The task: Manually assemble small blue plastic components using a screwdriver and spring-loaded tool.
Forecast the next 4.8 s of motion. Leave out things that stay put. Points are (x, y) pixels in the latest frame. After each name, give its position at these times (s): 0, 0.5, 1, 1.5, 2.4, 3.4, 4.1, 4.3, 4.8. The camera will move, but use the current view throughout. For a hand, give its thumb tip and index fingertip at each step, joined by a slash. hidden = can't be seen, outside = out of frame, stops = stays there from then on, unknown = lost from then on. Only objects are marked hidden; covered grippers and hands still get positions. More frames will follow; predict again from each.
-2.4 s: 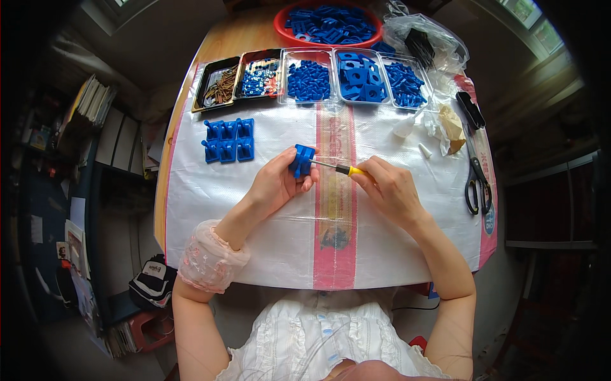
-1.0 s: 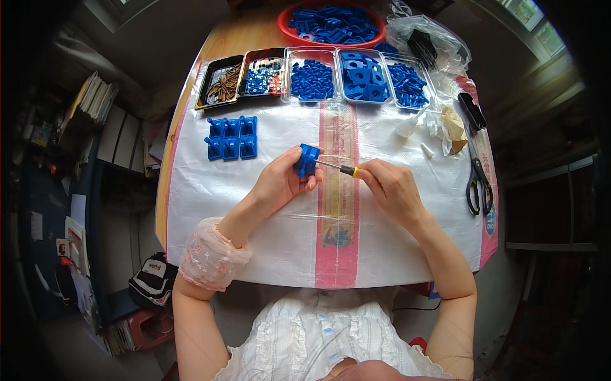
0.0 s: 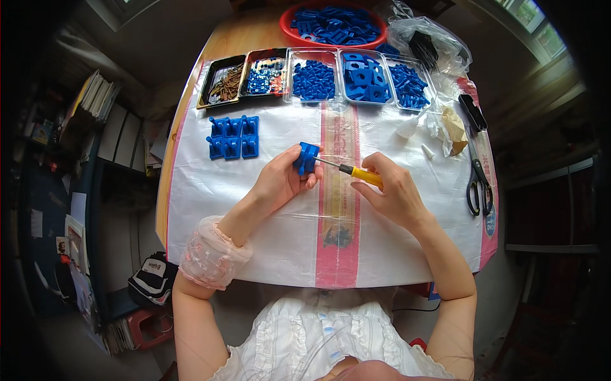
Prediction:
right hand: (356, 179)/(367, 169) (358, 176)/(367, 173) (357, 180)/(367, 174) (357, 180)/(366, 171) (364, 166)/(359, 168) (357, 178)/(365, 177) stops

